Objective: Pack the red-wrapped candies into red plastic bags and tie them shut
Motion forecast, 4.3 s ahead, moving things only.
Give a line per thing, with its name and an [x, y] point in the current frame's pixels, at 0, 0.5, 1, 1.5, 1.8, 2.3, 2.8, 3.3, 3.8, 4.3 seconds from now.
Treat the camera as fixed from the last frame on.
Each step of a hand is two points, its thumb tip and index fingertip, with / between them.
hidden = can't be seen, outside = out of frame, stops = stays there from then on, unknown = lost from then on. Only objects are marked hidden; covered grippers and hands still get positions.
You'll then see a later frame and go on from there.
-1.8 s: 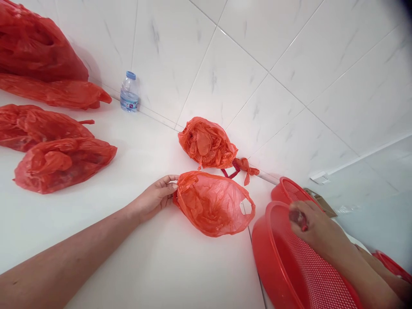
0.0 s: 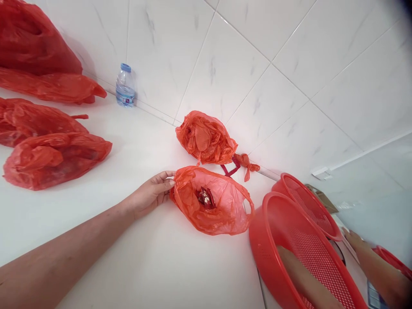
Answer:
red plastic bag: [211, 202] [211, 201] [211, 201] [205, 201] [208, 202] [209, 201] [208, 202] [208, 201] [202, 192] [205, 193]
red and gold wrapped candy: hidden hidden [290, 246] [234, 200] [210, 192] stops
red plastic colander: [303, 256] [303, 256] [303, 256] [303, 256] [303, 256] [328, 281] [315, 273] [313, 262] stops

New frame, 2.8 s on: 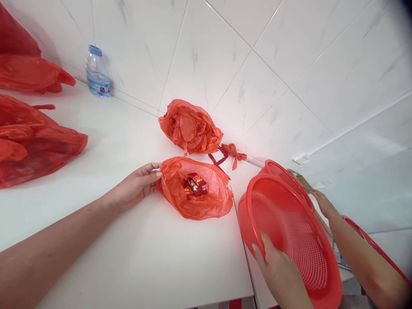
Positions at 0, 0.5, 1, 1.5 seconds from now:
red plastic bag: [195, 189] [195, 188] [190, 181] [193, 182]
right hand: [260, 244]/[260, 234] [223, 216]/[236, 195] [213, 174]/[212, 170] [213, 178]/[211, 173]

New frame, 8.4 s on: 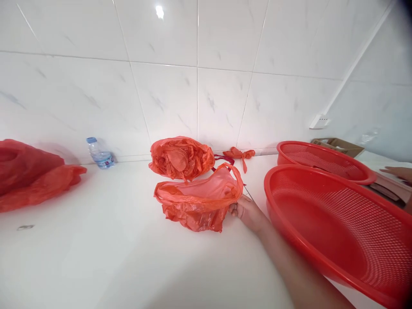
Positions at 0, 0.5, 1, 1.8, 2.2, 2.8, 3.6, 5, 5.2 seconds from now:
red plastic bag: [198, 203] [201, 201] [200, 202] [197, 204] [186, 208] [198, 203] [193, 220] stops

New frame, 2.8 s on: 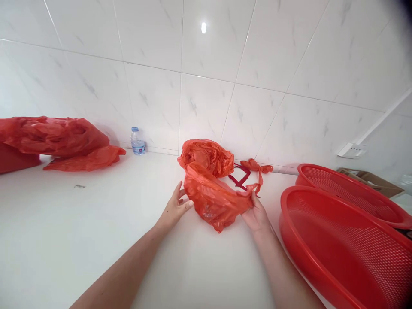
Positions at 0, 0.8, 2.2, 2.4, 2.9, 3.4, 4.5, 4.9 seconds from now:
red plastic bag: [216, 200] [209, 214] [213, 217] [211, 215] [208, 215] [218, 222] [205, 214] [205, 220]
left hand: [193, 199]/[184, 180] [187, 197]/[190, 199] [199, 199]/[202, 201] [192, 196]/[192, 201] [191, 199]/[191, 195] [199, 204]/[203, 199] [188, 200]/[191, 197] [199, 203]/[200, 205]
right hand: [252, 190]/[248, 194] [244, 193]/[242, 195] [238, 193]/[242, 201] [242, 192]/[242, 196] [240, 192]/[236, 193] [252, 190]/[242, 194] [231, 181]/[218, 190] [208, 196]/[213, 202]

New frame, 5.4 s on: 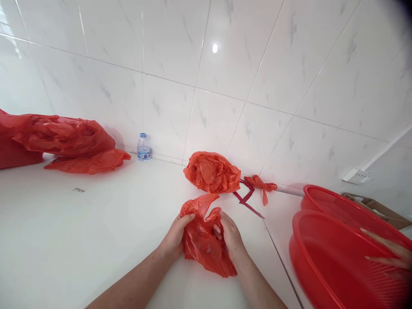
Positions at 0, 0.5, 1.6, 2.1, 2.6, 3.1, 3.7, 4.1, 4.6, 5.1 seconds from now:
red plastic bag: [206, 238] [205, 240] [206, 239] [215, 247] [216, 243] [213, 244] [220, 241] [219, 236] [219, 246] [215, 247]
left hand: [197, 213]/[203, 216] [193, 212]/[194, 216] [191, 208]/[193, 212] [216, 224]/[214, 214] [211, 209]/[219, 215] [212, 211]/[215, 211] [214, 219]/[211, 224] [203, 219]/[201, 224] [190, 267]/[188, 240] [209, 255]/[215, 240]
right hand: [221, 212]/[218, 228] [214, 227]/[212, 226] [222, 221]/[216, 216] [218, 211]/[218, 222] [230, 207]/[215, 214] [216, 218]/[216, 212] [235, 216]/[231, 208] [241, 211]/[243, 211] [239, 210]/[238, 207] [223, 244]/[220, 231]

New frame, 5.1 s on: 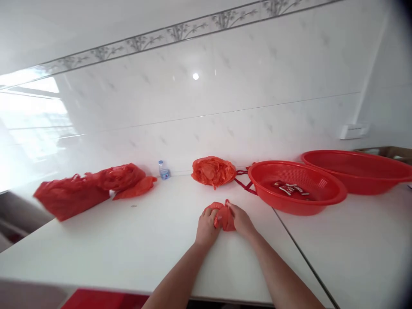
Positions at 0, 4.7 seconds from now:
red plastic bag: [223, 217] [139, 220]
left hand: [219, 222]/[221, 213] [178, 213]/[179, 210]
right hand: [227, 214]/[225, 207] [171, 275]/[168, 262]

